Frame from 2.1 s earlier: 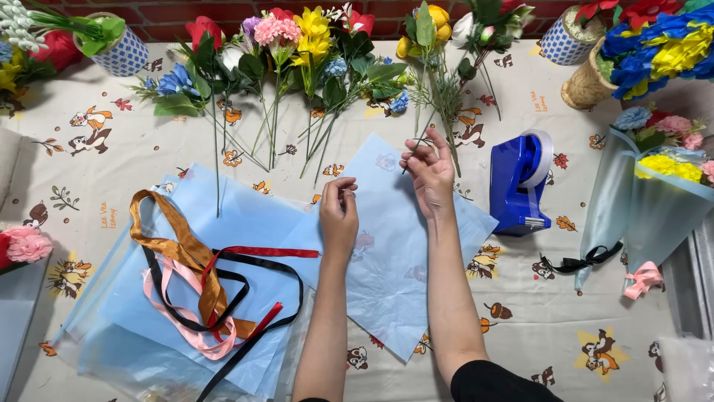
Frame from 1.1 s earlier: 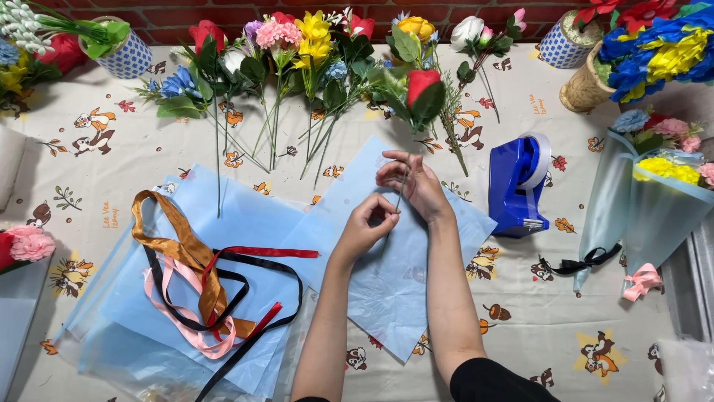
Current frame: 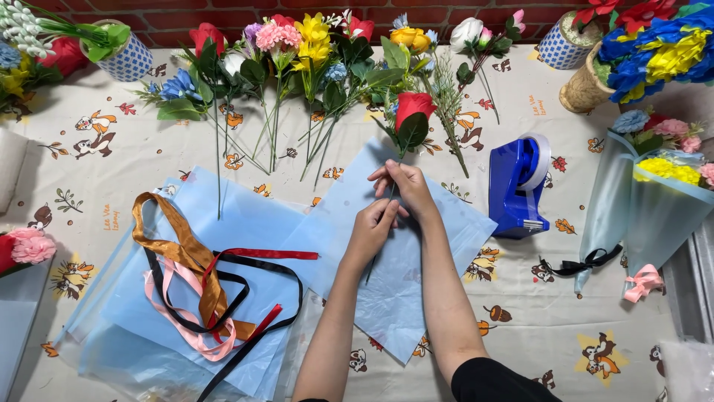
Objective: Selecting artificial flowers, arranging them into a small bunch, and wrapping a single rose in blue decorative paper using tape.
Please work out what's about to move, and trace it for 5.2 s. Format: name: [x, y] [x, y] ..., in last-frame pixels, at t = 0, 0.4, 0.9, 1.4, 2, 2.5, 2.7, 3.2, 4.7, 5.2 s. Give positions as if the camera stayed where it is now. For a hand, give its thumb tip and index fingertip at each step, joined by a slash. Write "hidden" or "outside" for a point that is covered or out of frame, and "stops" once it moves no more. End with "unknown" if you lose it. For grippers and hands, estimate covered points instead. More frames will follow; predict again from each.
red artificial rose: [408, 132] [417, 136] [422, 135] [416, 133] [384, 127] [392, 131] [392, 129] [346, 128] [339, 124] [314, 129]
pale blue flower sprig with feathery foliage: [444, 96] [444, 96] [444, 96] [444, 96] [444, 96] [444, 96] [444, 96] [444, 96] [475, 82] [343, 129]
left hand: [397, 200]/[403, 216] [389, 201]/[398, 199] [391, 202]/[400, 197] [393, 202]/[398, 195] [372, 193]/[384, 191] [377, 197]/[392, 200] [376, 199]/[392, 207] [356, 192]/[373, 197] [351, 192]/[369, 192] [347, 188]/[353, 175]
right hand: [387, 162]/[371, 177] [395, 155]/[375, 175] [402, 151]/[380, 169] [398, 151]/[376, 167] [418, 147]/[408, 143] [425, 147]/[434, 137] [434, 147]/[439, 138] [440, 149]/[447, 136] [431, 176]/[448, 152] [368, 223]/[370, 198]

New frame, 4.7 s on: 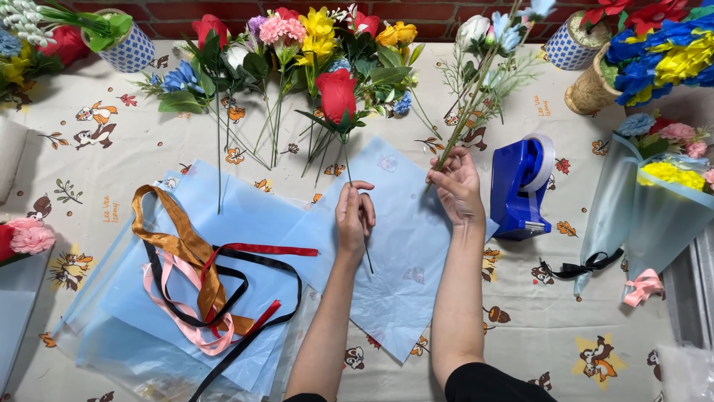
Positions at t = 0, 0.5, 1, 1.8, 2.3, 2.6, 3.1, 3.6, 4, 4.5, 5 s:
red artificial rose: [340, 121] [315, 124] [319, 118] [351, 121] [383, 123] [431, 106] [401, 97] [414, 90] [392, 82] [399, 80] [432, 71]
pale blue flower sprig with feathery foliage: [482, 80] [350, 126] [353, 126] [385, 135] [410, 139] [448, 130] [428, 130] [437, 130] [417, 116] [424, 117] [448, 114]
left hand: [352, 190]/[370, 190] [348, 185]/[354, 173] [352, 185]/[357, 174] [361, 189]/[377, 190] [372, 190]/[390, 200] [397, 210]/[409, 202] [400, 211]/[407, 196] [397, 209]/[406, 212] [388, 200]/[397, 210] [393, 195]/[400, 217] [395, 201]/[401, 216]
right hand: [433, 175]/[451, 151] [367, 220]/[371, 196] [374, 190]/[373, 182] [367, 187]/[379, 217] [363, 191]/[346, 196] [406, 161]/[382, 170] [391, 168]/[370, 170] [393, 164]/[370, 171] [380, 181]/[365, 164] [387, 177]/[373, 167] [402, 167]/[389, 152]

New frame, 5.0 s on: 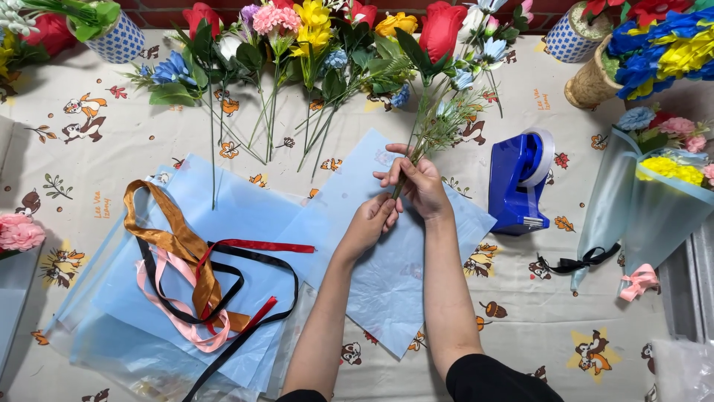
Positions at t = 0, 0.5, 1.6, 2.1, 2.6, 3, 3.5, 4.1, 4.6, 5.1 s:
red artificial rose: [433, 63] [385, 52] [435, 35] [443, 39] [481, 30] [486, 29] [493, 32] [454, 36] [406, 48] [400, 45]
pale blue flower sprig with feathery foliage: [451, 107] [408, 90] [466, 79] [481, 76] [487, 78] [491, 78] [502, 75] [476, 72] [436, 87] [423, 103]
blue flower stem with broad leaves: [377, 76] [377, 76] [377, 76] [377, 76] [377, 76] [384, 79] [387, 69] [316, 118] [328, 109] [349, 106]
left hand: [395, 196]/[400, 211] [380, 186]/[391, 202] [381, 193]/[390, 186] [384, 192]/[393, 187] [384, 192]/[391, 189] [343, 116]/[340, 116] [335, 109]/[336, 115] [338, 180]/[338, 178] [348, 172]/[347, 169] [366, 175]/[363, 176]
right hand: [403, 161]/[389, 145] [375, 181]/[360, 178] [432, 162]/[418, 159] [438, 179]/[423, 179] [423, 144]/[415, 141] [423, 139]/[415, 137] [429, 138]/[422, 135] [420, 147]/[408, 147] [378, 172]/[362, 166] [368, 172]/[356, 159]

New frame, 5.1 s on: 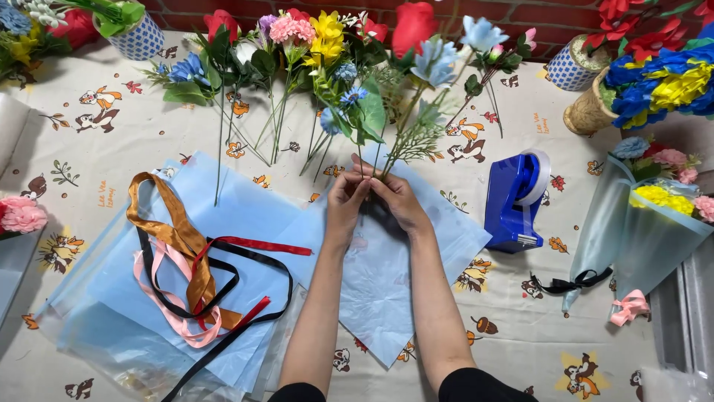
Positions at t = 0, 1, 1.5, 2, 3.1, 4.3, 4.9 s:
red artificial rose: [407, 58] [434, 69] [434, 70] [425, 68] [415, 65] [410, 66] [423, 67]
pale blue flower sprig with feathery foliage: [426, 114] [478, 120] [457, 120] [423, 109] [426, 108] [408, 121] [423, 127]
blue flower stem with broad leaves: [355, 112] [382, 127] [365, 121] [361, 125] [379, 119] [373, 102] [399, 98]
left hand: [366, 180]/[363, 181] [392, 192]/[389, 188] [384, 188]/[384, 185] [383, 185]/[382, 182] [386, 185]/[389, 176] [366, 177]/[354, 165] [366, 180]/[365, 164]
right hand: [369, 177]/[358, 164] [415, 160]/[390, 149] [412, 164]/[386, 144] [393, 169]/[389, 146] [390, 170]/[380, 160] [366, 177]/[362, 168] [370, 185]/[371, 175]

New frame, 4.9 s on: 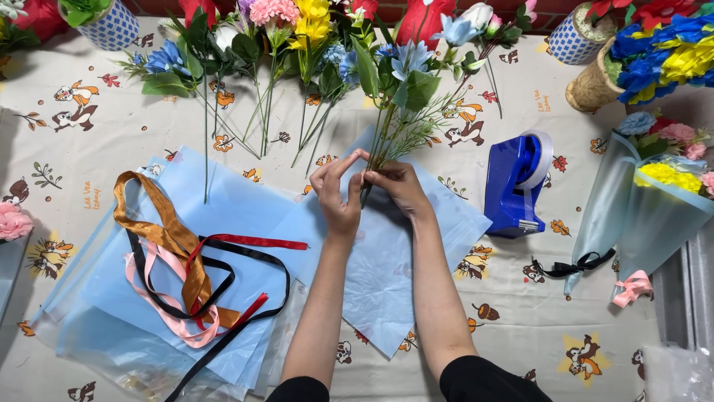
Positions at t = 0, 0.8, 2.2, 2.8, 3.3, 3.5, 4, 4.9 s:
red artificial rose: [415, 47] [413, 41] [391, 58] [364, 63] [425, 47] [440, 47] [434, 43] [398, 40]
pale blue flower sprig with feathery foliage: [417, 112] [423, 95] [401, 112] [386, 120] [439, 104] [450, 107] [441, 104] [419, 100]
blue flower stem with broad leaves: [390, 83] [347, 79] [344, 91] [354, 92] [415, 74] [427, 73] [422, 66] [401, 66]
left hand: [359, 171]/[356, 155] [387, 178]/[396, 190] [364, 163]/[362, 160] [371, 172]/[358, 172] [362, 175]/[372, 191] [373, 181]/[390, 200] [388, 179]/[390, 202] [387, 180]/[396, 195]
right hand: [364, 176]/[364, 165] [384, 163]/[378, 145] [355, 195]/[358, 191] [356, 197]/[360, 195] [377, 175]/[373, 176] [385, 171]/[380, 172] [385, 167]/[377, 162] [386, 161]/[369, 158]

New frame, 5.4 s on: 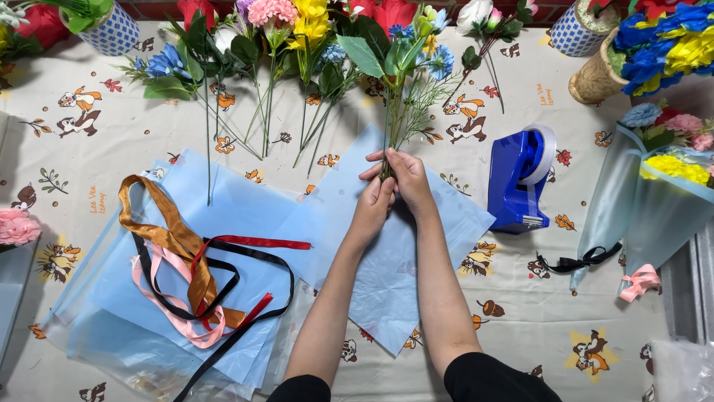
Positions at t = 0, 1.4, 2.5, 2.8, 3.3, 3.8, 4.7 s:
red artificial rose: [393, 36] [387, 37] [411, 39] [405, 40] [387, 43] [384, 40] [384, 51]
pale blue flower sprig with feathery foliage: [415, 96] [414, 100] [429, 104] [424, 104] [419, 103] [414, 100] [417, 107]
blue flower stem with broad leaves: [397, 60] [395, 56] [412, 65] [405, 63] [396, 66] [397, 64] [398, 74]
right hand: [388, 151]/[368, 158] [394, 154]/[370, 153] [383, 162]/[363, 173] [378, 165]/[357, 177] [379, 172]/[356, 184] [401, 150]/[376, 152] [559, 193]/[569, 177]

